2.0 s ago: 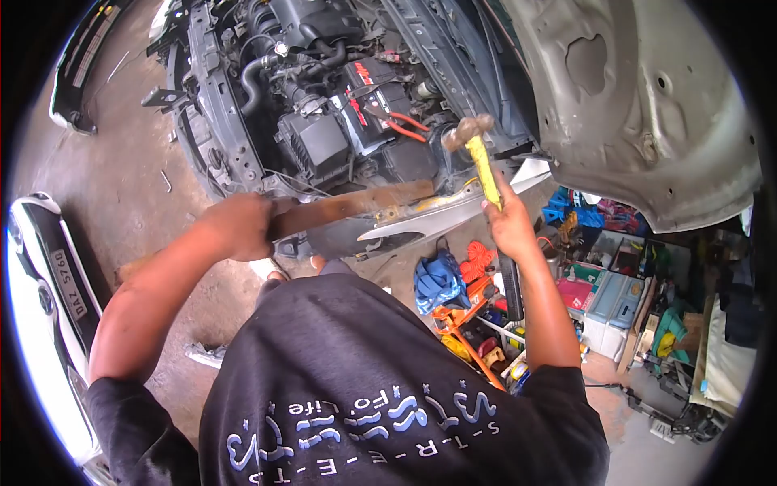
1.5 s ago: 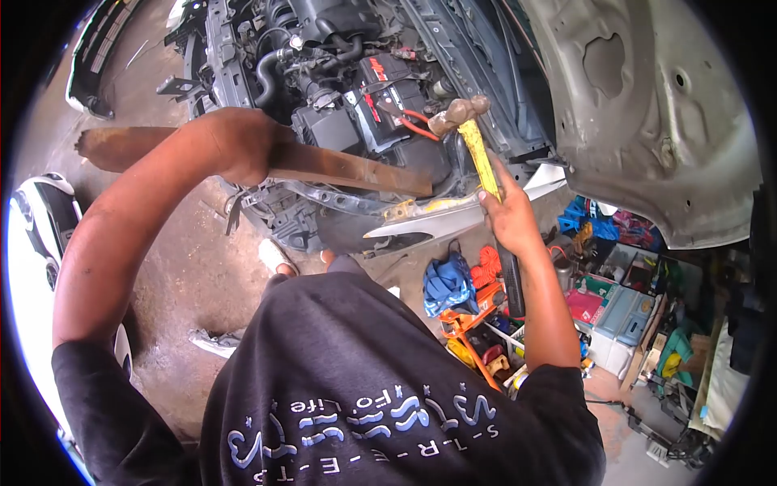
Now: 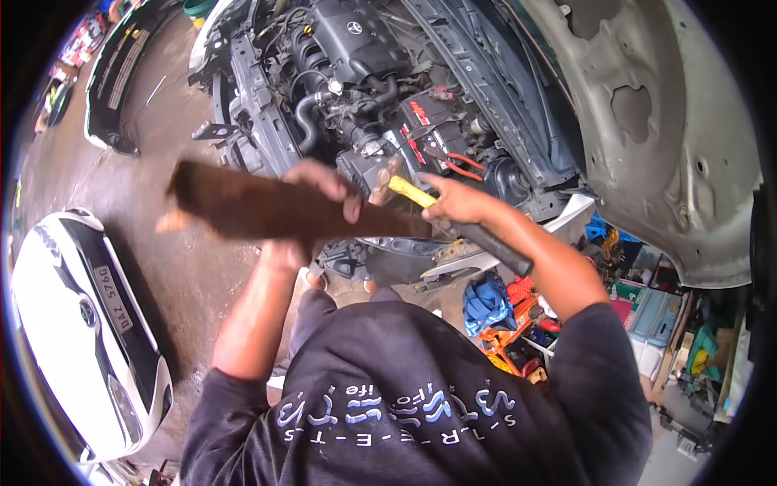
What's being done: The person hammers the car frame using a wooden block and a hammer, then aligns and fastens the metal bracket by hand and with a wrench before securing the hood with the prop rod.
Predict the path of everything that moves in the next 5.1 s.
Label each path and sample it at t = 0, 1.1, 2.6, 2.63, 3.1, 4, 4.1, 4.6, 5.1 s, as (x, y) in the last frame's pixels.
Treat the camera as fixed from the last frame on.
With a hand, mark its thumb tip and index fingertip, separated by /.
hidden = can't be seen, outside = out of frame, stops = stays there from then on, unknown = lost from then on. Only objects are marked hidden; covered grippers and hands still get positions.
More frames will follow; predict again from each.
wooden plank: (310, 211) (215, 259) (481, 433) (484, 433) (468, 444) (456, 413) (448, 415) (437, 420) (443, 420)
yellow-and-black handled hammer: (447, 215) (530, 20) (350, 403) (347, 404) (340, 398) hidden hidden hidden hidden
left hand: (302, 266)/(340, 190) (260, 339)/(285, 265) (472, 437)/(478, 367) (474, 431)/(479, 370) (454, 425)/(460, 400) (463, 412)/(470, 384) (445, 393)/(452, 362) (439, 276)/(426, 260) (446, 250)/(432, 239)
right hand: (427, 217)/(418, 182) outside (351, 400)/(348, 397) (346, 402)/(343, 400) (334, 414)/(335, 410) (386, 398)/(393, 395) (385, 404)/(386, 403) (420, 413)/(432, 418) (382, 387)/(399, 383)

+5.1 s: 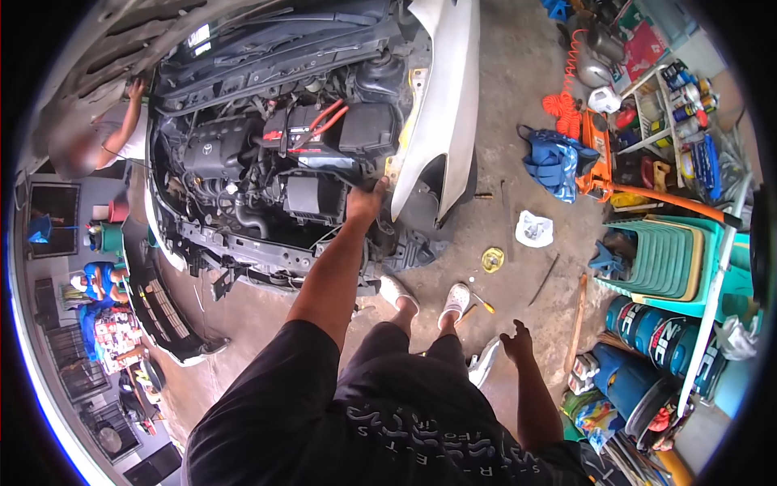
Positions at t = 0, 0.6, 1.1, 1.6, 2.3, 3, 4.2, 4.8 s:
left hand: (386, 181)/(378, 185) (384, 177)/(378, 180) (391, 179)/(381, 187) (388, 180)/(380, 184) (387, 179)/(379, 184) (360, 224)/(347, 219) (393, 198)/(348, 184) (398, 195)/(376, 193)
right hand: (502, 335)/(517, 317) (465, 269)/(476, 246) (445, 198)/(441, 162) (433, 191)/(411, 163) (427, 191)/(430, 168) (408, 168)/(413, 163) (306, 82)/(307, 75) (386, 176)/(385, 169)

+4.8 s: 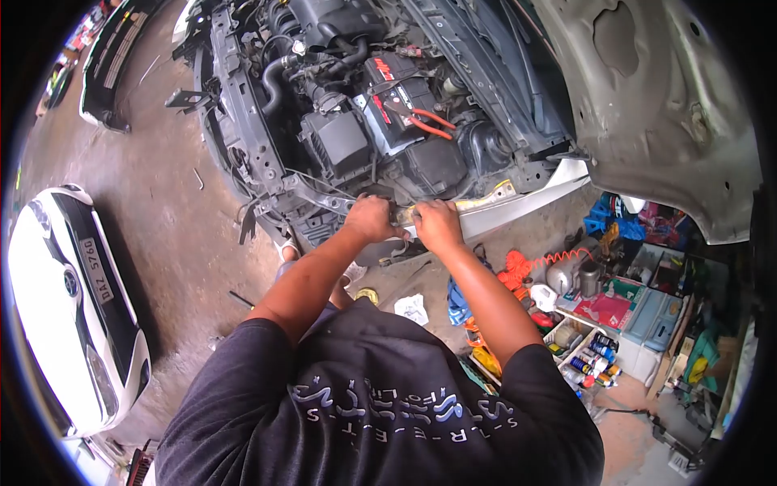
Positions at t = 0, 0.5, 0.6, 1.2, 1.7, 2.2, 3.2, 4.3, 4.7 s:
left hand: (406, 239)/(390, 212) (406, 240)/(387, 216) (405, 240)/(386, 216) (404, 241)/(387, 214) (404, 240)/(385, 216) (402, 241)/(387, 212) (355, 237)/(339, 215) (377, 217)/(384, 214) (378, 215)/(384, 213)
right hand: (415, 218)/(420, 213) (412, 218)/(417, 211) (411, 219)/(418, 209) (409, 218)/(417, 211) (413, 221)/(417, 217) (408, 227)/(418, 212) (416, 216)/(417, 209) (436, 236)/(422, 216) (432, 229)/(422, 210)

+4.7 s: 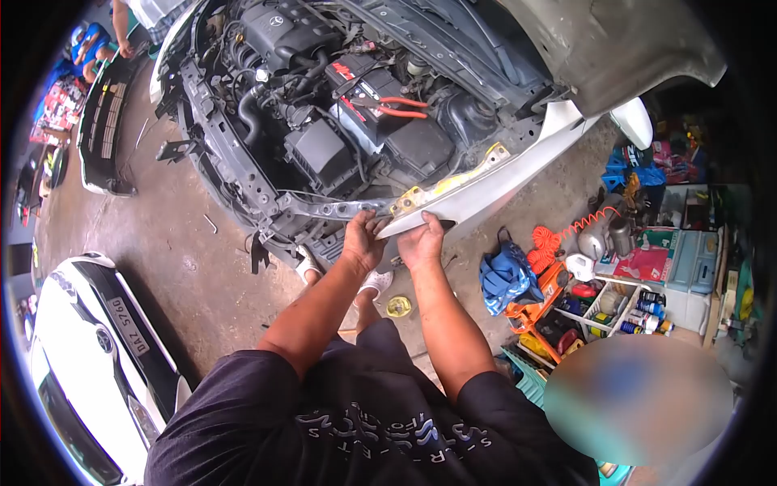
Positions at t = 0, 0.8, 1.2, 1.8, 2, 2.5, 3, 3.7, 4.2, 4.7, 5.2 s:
left hand: (369, 210)/(377, 209) (387, 209)/(367, 201) (399, 204)/(386, 201) (394, 204)/(384, 202) (396, 202)/(386, 201) (239, 251)/(235, 249) (211, 363)/(209, 367) (204, 338)/(205, 339) (210, 339)/(212, 339) (211, 338)/(212, 338) (205, 326)/(206, 326)
right hand: (426, 211)/(415, 196) (414, 230)/(424, 225) (402, 201)/(409, 198) (398, 207)/(406, 204) (399, 203)/(405, 199) (464, 68)/(465, 69) (467, 64)/(467, 66) (419, 158)/(421, 157) (399, 187)/(402, 185) (429, 206)/(428, 191) (416, 219)/(418, 221)

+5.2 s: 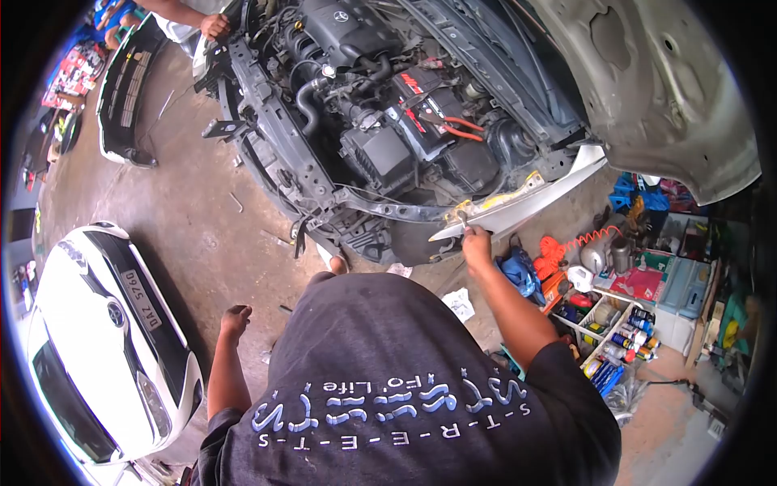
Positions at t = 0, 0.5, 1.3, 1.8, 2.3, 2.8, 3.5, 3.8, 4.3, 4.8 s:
small metal wrench: (465, 224) (459, 222) (482, 196) (487, 196) (465, 230) (433, 207) (458, 166) (469, 184) (468, 189) (467, 194)
left hand: (250, 307)/(248, 308) (245, 297)/(243, 298) (245, 303)/(243, 304) (242, 283)/(239, 283) (241, 289)/(239, 288) (240, 279)/(238, 277) (455, 231)/(451, 219) (473, 233)/(469, 217) (489, 199)/(488, 194) (347, 252)/(346, 242)
right hand: (464, 227)/(464, 228) (440, 246)/(456, 230) (484, 192)/(493, 202) (487, 191)/(494, 199) (463, 241)/(455, 252) (429, 195)/(419, 198) (467, 172)/(459, 174) (464, 192)/(464, 191) (474, 204)/(478, 187) (471, 209)/(482, 197)

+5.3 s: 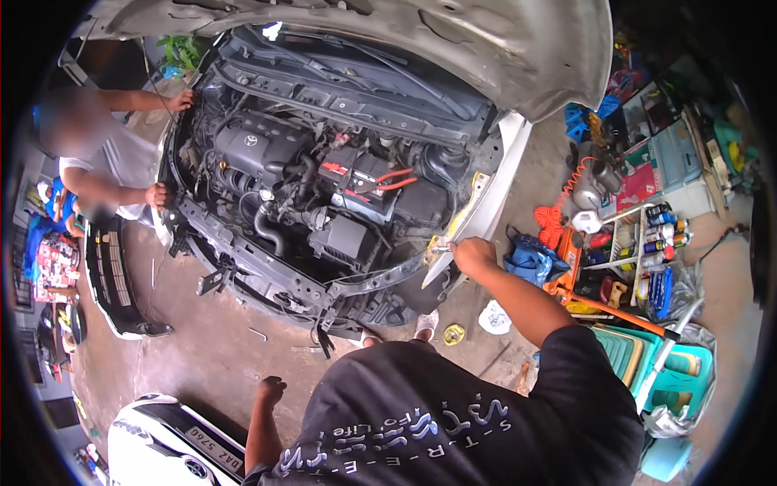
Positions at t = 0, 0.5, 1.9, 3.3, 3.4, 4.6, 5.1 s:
small metal wrench: (444, 248) (443, 259) (454, 226) hidden hidden (434, 242) hidden
left hand: (286, 384)/(281, 379) (271, 372)/(269, 366) (273, 375)/(270, 369) (345, 412)/(340, 410) (346, 414)/(342, 412) (330, 405)/(327, 403) (332, 412)/(328, 409)
right hand: (450, 246)/(464, 254) (448, 256)/(450, 268) (461, 224)/(464, 220) (412, 260)/(411, 259) (411, 256)/(410, 255) (450, 239)/(439, 237) (433, 237)/(431, 235)

